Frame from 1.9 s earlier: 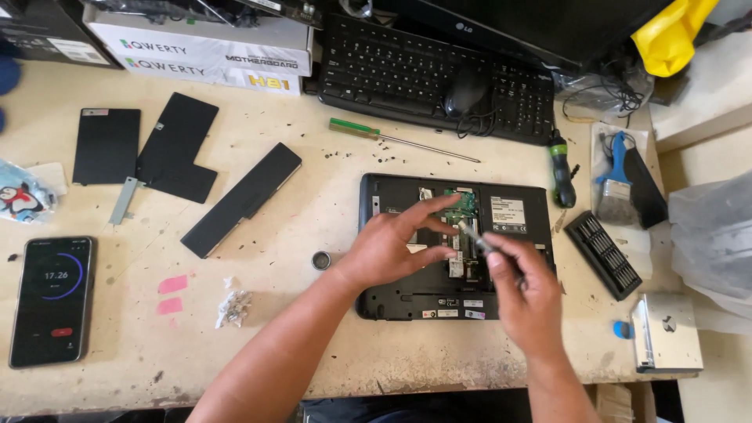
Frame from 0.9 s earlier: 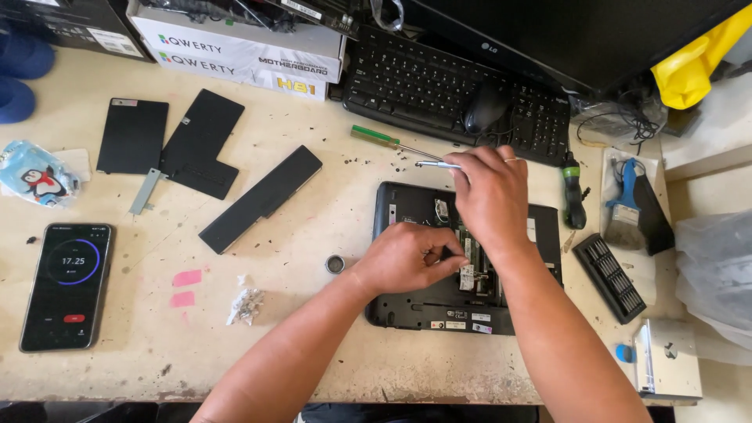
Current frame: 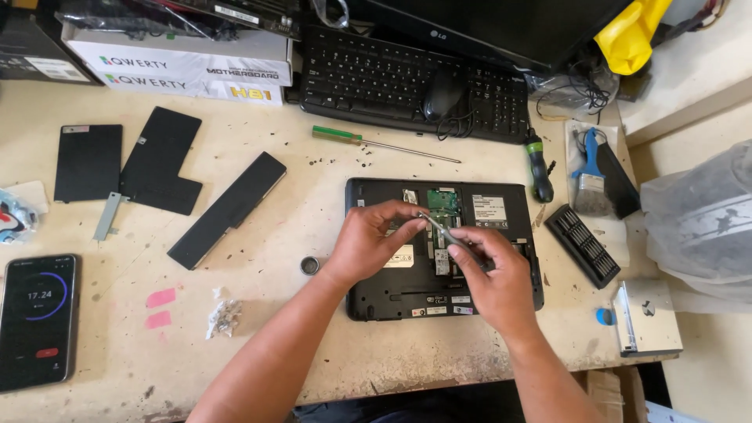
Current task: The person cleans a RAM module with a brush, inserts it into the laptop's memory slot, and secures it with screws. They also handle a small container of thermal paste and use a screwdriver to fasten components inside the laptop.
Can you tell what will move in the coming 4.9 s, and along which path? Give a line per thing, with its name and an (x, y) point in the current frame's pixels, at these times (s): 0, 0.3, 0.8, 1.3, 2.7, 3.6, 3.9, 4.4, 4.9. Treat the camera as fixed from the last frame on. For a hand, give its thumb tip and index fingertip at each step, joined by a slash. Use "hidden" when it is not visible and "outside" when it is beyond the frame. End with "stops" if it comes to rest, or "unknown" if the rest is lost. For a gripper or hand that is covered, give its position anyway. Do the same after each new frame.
silver precision screwdriver: (454, 240) (439, 242) (438, 252) (445, 257) (523, 294) (481, 282) (478, 278) (498, 281) (493, 274)
left hand: (422, 223)/(423, 213) (420, 226)/(421, 217) (417, 223)/(426, 217) (419, 220)/(427, 214) (450, 240)/(452, 227) (464, 251)/(471, 248) (458, 240)/(468, 236) (462, 245)/(469, 237) (461, 251)/(468, 243)
right hand: (451, 246)/(452, 231) (444, 257)/(442, 240) (445, 260)/(431, 243) (457, 262)/(436, 243) (534, 308)/(525, 289) (495, 282)/(476, 269) (493, 282)/(477, 267) (497, 286)/(499, 270) (502, 282)/(498, 272)

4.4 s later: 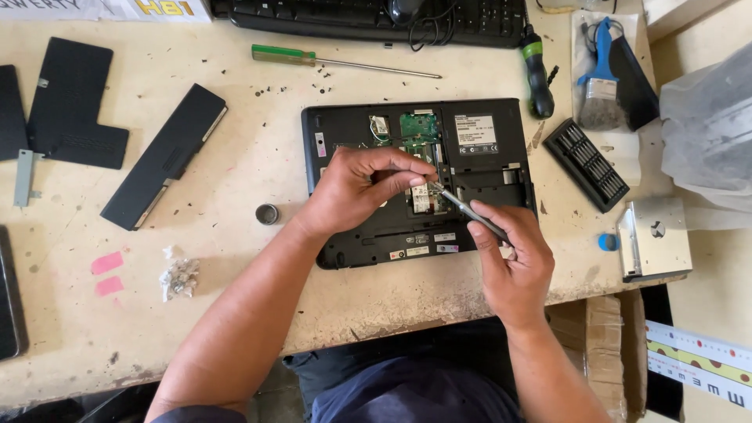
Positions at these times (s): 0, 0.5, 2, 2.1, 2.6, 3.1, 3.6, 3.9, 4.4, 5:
silver precision screwdriver: (474, 215) (467, 208) (478, 254) (476, 254) hidden hidden hidden hidden (463, 244) (468, 244)
left hand: (427, 176)/(434, 166) (427, 183)/(434, 173) (413, 169)/(429, 150) (414, 170)/(429, 150) (415, 171)/(430, 154) (416, 173)/(429, 158) (424, 182)/(433, 171) (447, 235)/(445, 224) (460, 252)/(454, 248) (450, 211)/(475, 204)
right hand: (472, 221)/(475, 203) (477, 216)/(472, 206) (496, 268)/(488, 254) (493, 268)/(484, 254) (500, 271)/(460, 256) (485, 256)/(469, 250) (466, 248)/(453, 243) (446, 212)/(452, 217) (473, 251)/(465, 250) (485, 248)/(480, 232)

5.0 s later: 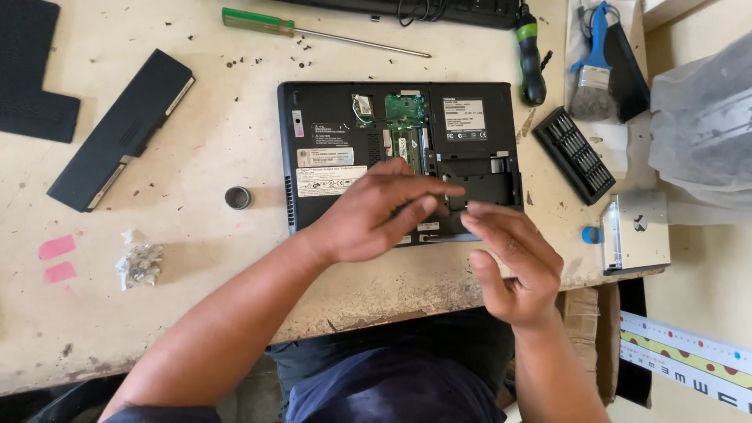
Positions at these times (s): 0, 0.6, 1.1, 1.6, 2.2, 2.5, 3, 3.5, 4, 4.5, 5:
silver precision screwdriver: (451, 236) (456, 236) (466, 244) (455, 240) (461, 226) (476, 224) (563, 182) (579, 194) (567, 195) (533, 226) (524, 236)
left hand: (433, 200)/(460, 193) (373, 140)/(410, 146) (363, 135)/(403, 145) (362, 135)/(402, 145) (361, 136)/(402, 147) (362, 135)/(402, 146) (420, 173)/(425, 177) (440, 258)/(427, 224) (441, 248)/(432, 237) (448, 238)/(442, 228) (460, 234)/(456, 226)
right hand: (468, 240)/(464, 223) (472, 238)/(457, 228) (485, 251)/(469, 238) (462, 243)/(454, 222) (457, 229)/(460, 196) (457, 232)/(517, 181) (551, 184)/(626, 158) (565, 193)/(633, 174) (552, 195)/(623, 170) (505, 224)/(595, 201) (502, 241)/(564, 230)

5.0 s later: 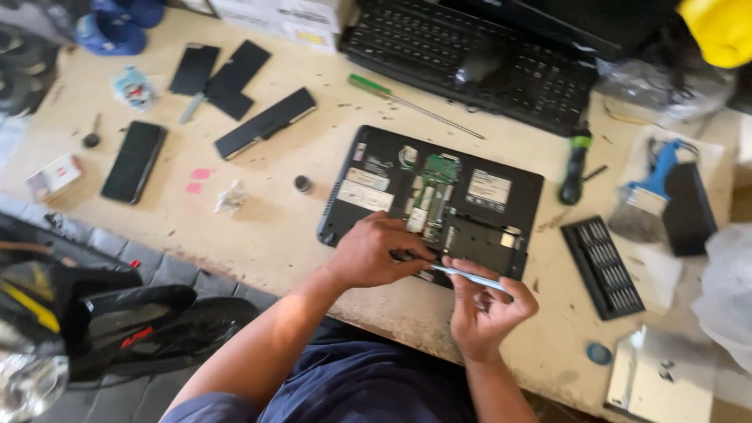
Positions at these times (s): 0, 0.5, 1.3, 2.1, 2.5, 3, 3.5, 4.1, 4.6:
silver precision screwdriver: (470, 277) (480, 274) (478, 277) (474, 275) (474, 276) (473, 273) (503, 274) (569, 285) (570, 283)
left hand: (430, 264)/(431, 258) (434, 258)/(436, 250) (427, 264)/(435, 254) (427, 258)/(434, 251) (426, 260)/(432, 254) (422, 266)/(429, 257) (383, 279)/(403, 249) (224, 165)/(231, 160) (241, 157)/(256, 162)
right hand: (456, 279)/(499, 282) (466, 272)/(514, 281) (466, 278)/(508, 280) (468, 278)/(505, 279) (463, 271)/(501, 273) (473, 276)/(481, 266) (496, 267)/(543, 269) (569, 283)/(608, 291) (567, 277)/(611, 293)

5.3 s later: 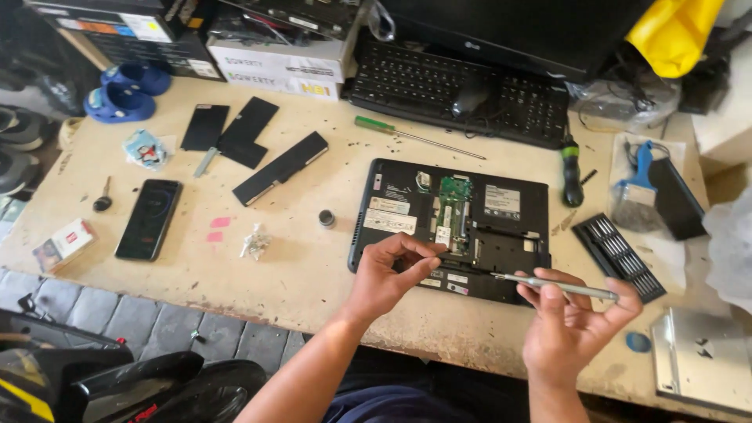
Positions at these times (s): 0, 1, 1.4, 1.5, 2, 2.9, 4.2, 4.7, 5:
silver precision screwdriver: (559, 287) (544, 297) (534, 284) (531, 281) (598, 276) (497, 256) (481, 251) (486, 250) (481, 246)
left hand: (435, 263)/(433, 260) (466, 292)/(455, 265) (471, 287)/(469, 271) (472, 286)/(472, 269) (462, 276)/(466, 256) (465, 289)/(463, 282) stops
right hand: (551, 287)/(605, 283) (536, 300)/(593, 295) (528, 287)/(571, 274) (526, 283)/(564, 270) (583, 274)/(641, 259) (482, 262)/(502, 235) (483, 243)/(472, 218) (489, 247)/(478, 220) (483, 247)/(478, 227)

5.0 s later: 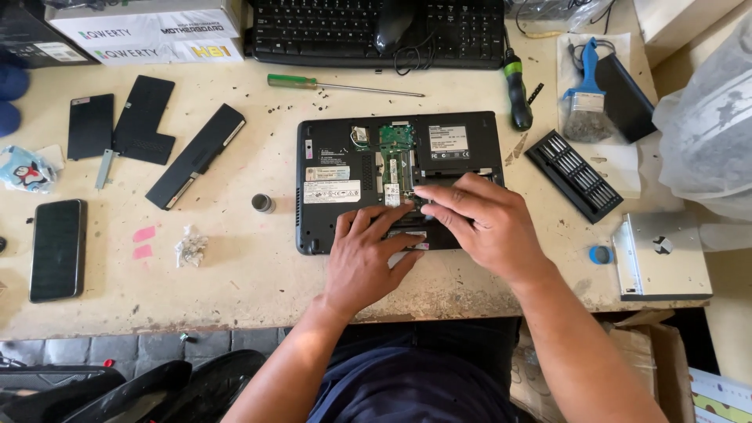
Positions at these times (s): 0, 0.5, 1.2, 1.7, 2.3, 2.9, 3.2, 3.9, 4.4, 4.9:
silver precision screwdriver: (425, 206) (426, 206) hidden hidden hidden hidden (417, 212) (492, 190) (538, 188) (561, 203)
small clear plastic bag of screws: (190, 249) (190, 249) (190, 249) (190, 249) (190, 249) (190, 249) (190, 249) (129, 275) (120, 271) (111, 266)
left hand: (423, 251)/(419, 242) (427, 224)/(423, 198) (440, 220)/(439, 213) (431, 212)/(428, 225) (439, 214)/(438, 221) (363, 203)/(371, 194) (331, 231)/(337, 225) (147, 261)/(139, 249) (158, 238)/(159, 226) (278, 218)/(234, 183)
right hand: (428, 206)/(417, 185) (427, 199)/(423, 186) (426, 210)/(417, 202) (429, 195)/(413, 187) (435, 205)/(423, 193) (420, 206)/(409, 198) (413, 219)/(407, 189) (478, 187)/(527, 151) (525, 186)/(580, 153) (558, 200)/(605, 176)

